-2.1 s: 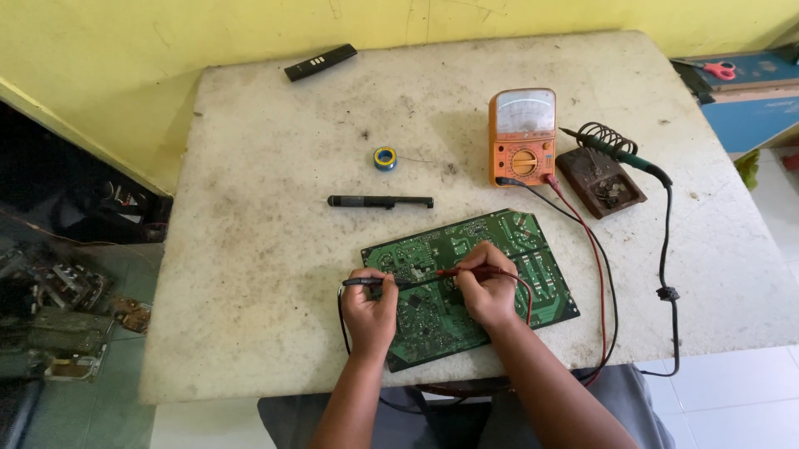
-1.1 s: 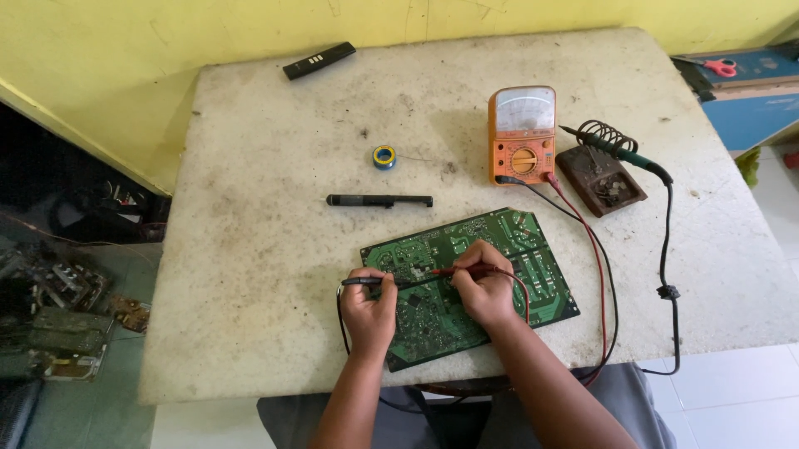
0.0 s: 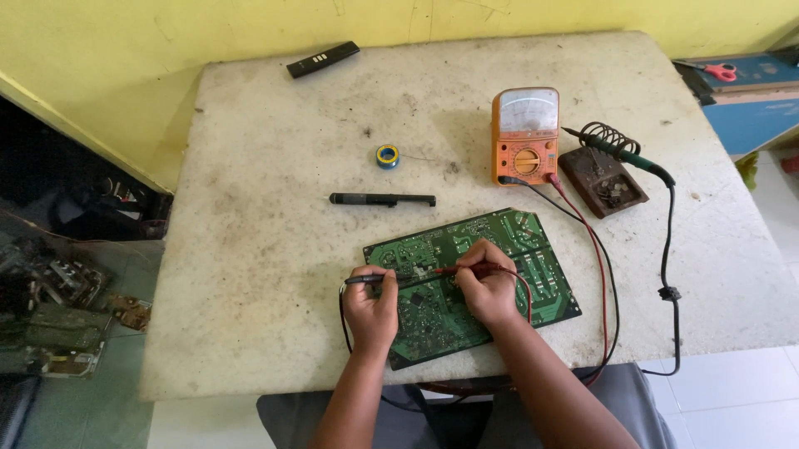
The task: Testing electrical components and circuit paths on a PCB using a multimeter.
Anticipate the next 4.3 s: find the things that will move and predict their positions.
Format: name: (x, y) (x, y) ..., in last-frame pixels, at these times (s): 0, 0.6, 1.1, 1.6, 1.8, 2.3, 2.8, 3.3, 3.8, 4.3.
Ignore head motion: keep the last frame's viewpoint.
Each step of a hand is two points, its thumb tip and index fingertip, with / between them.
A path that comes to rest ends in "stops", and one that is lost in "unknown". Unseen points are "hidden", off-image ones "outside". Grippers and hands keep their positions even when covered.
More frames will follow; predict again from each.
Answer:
red multimeter probe: (458, 269) (458, 270) (458, 269) (458, 269) (461, 268) (539, 296) stops
right hand: (463, 269)/(462, 267) (462, 269)/(462, 267) (463, 268)/(463, 266) (463, 268)/(461, 266) (465, 268)/(466, 267) (541, 308)/(548, 305) (553, 308)/(560, 319) (547, 307)/(552, 314) stops

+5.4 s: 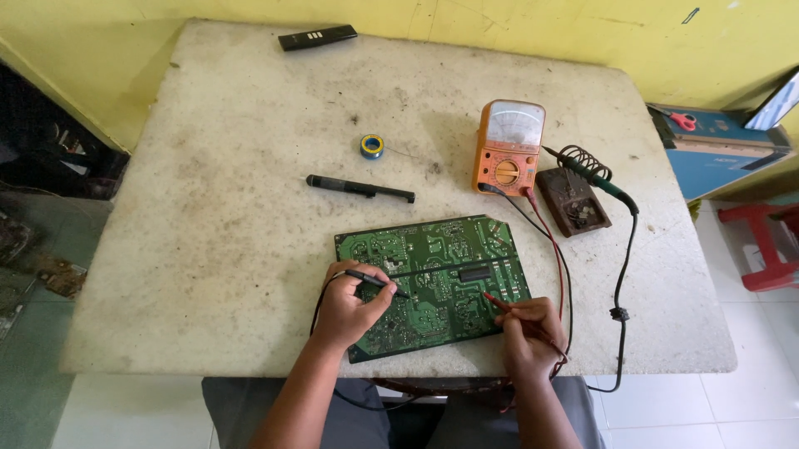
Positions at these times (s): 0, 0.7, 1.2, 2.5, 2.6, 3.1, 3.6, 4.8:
red multimeter probe: (503, 306) (504, 306) (503, 305) (488, 306) stops
right hand: (514, 316)/(517, 322) (512, 315)/(515, 320) (512, 315)/(515, 321) (491, 312)/(495, 316) stops

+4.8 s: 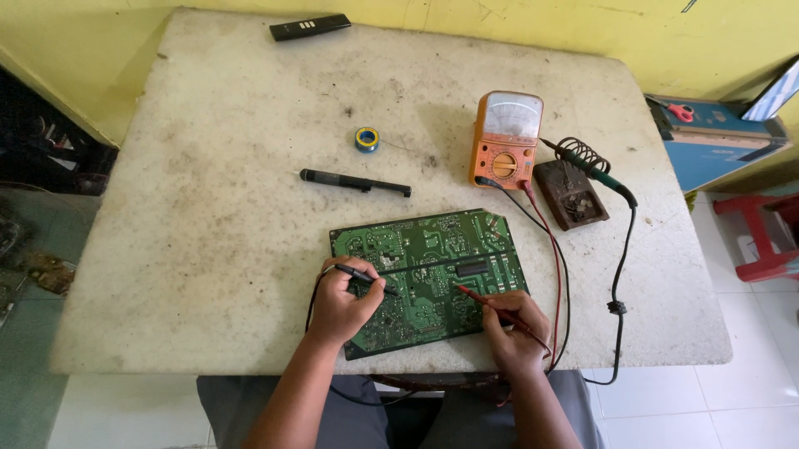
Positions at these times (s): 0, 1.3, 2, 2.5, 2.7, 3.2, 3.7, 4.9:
black multimeter probe: (362, 277) (362, 277) (365, 277) (370, 278) (369, 277) (369, 277) (369, 277) (379, 301)
red multimeter probe: (483, 301) (469, 328) stops
left hand: (380, 282)/(376, 281) (380, 282)/(377, 281) (386, 282)/(383, 282) (390, 284)/(388, 283) (391, 285)/(387, 283) (391, 284)/(387, 283) (389, 283)/(386, 282) (401, 301)/(396, 296)
right hand: (488, 305)/(492, 310) (477, 329)/(483, 339) stops

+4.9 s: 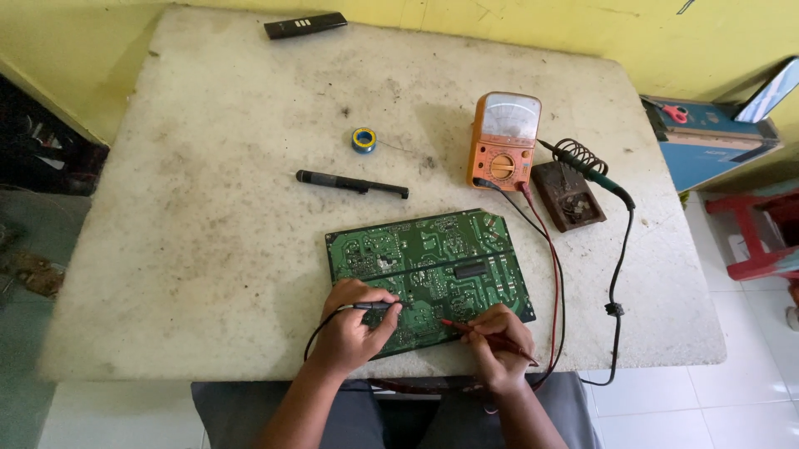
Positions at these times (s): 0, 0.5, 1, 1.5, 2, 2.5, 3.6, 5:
green and brown circuit board: (423, 281) (423, 281) (423, 281) (423, 281) (423, 281) (423, 281) (423, 281) (431, 242)
black multimeter probe: (377, 306) (377, 308) (377, 307) (377, 302) (377, 301) (374, 298) (262, 247) (263, 246)
red multimeter probe: (467, 328) (467, 327) (467, 328) (466, 327) (466, 327) (466, 327) hidden (595, 277)
left hand: (400, 306)/(394, 301) (399, 308)/(394, 303) (400, 307)/(396, 302) (398, 302)/(393, 299) (398, 301)/(393, 298) (396, 301)/(392, 298) (276, 243)/(274, 242) (338, 256)/(331, 243)
right hand: (475, 331)/(480, 339) (474, 330)/(480, 338) (476, 331)/(480, 338) (475, 330)/(480, 337) (475, 330)/(481, 337) (474, 328)/(480, 337) (580, 266)/(583, 266) (516, 263)/(535, 237)

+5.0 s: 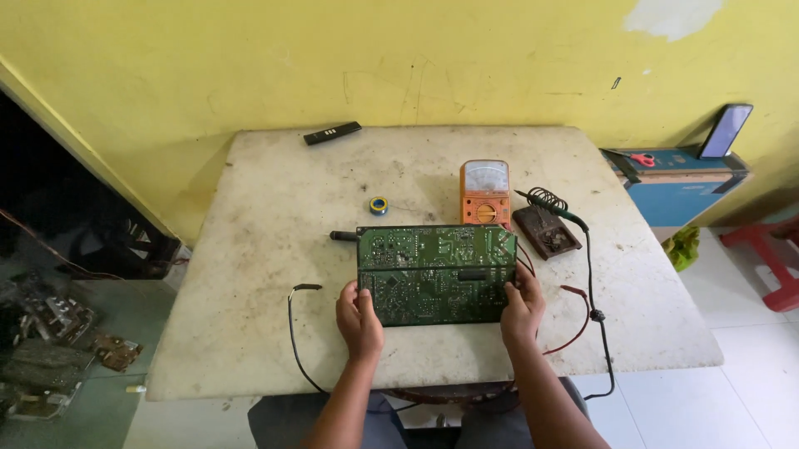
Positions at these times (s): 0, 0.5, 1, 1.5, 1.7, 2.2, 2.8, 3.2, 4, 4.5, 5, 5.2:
right hand: (507, 286)/(518, 263) (496, 298)/(514, 283) (487, 306)/(518, 278) (489, 317)/(522, 276) (484, 318)/(516, 278) (487, 312)/(500, 288) (488, 315)/(492, 294) (490, 313)/(502, 287) stops

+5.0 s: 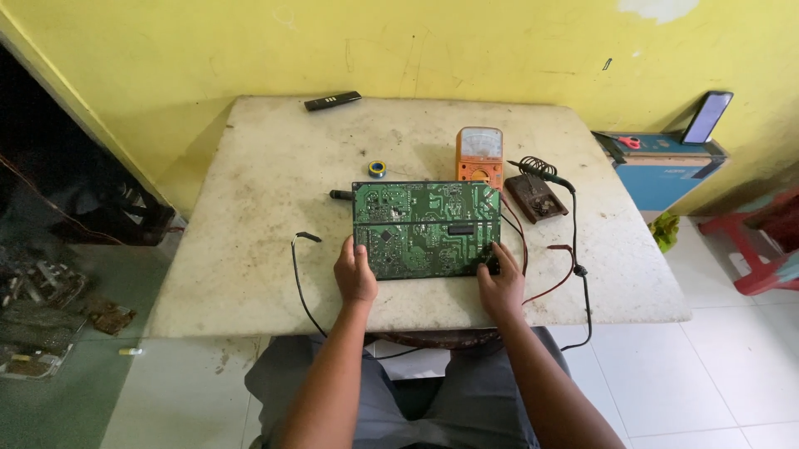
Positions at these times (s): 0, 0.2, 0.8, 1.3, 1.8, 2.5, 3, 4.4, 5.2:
green and brown circuit board: (427, 231) (427, 230) (426, 230) (426, 231) (426, 231) (426, 230) (427, 230) (453, 241) (450, 240)
left hand: (360, 245)/(354, 236) (358, 247)/(355, 236) (362, 245)/(354, 237) (364, 245)/(354, 237) (364, 244)/(354, 236) (374, 245)/(353, 236) (379, 243)/(360, 236) (382, 239)/(394, 230) (370, 362)/(362, 366)
right hand: (481, 267)/(493, 243) (480, 267)/(492, 243) (479, 268)/(491, 243) (480, 267)/(493, 243) (480, 266)/(492, 243) (479, 268)/(485, 248) (480, 265)/(488, 244) (519, 276)/(489, 266) (463, 271)/(462, 264)

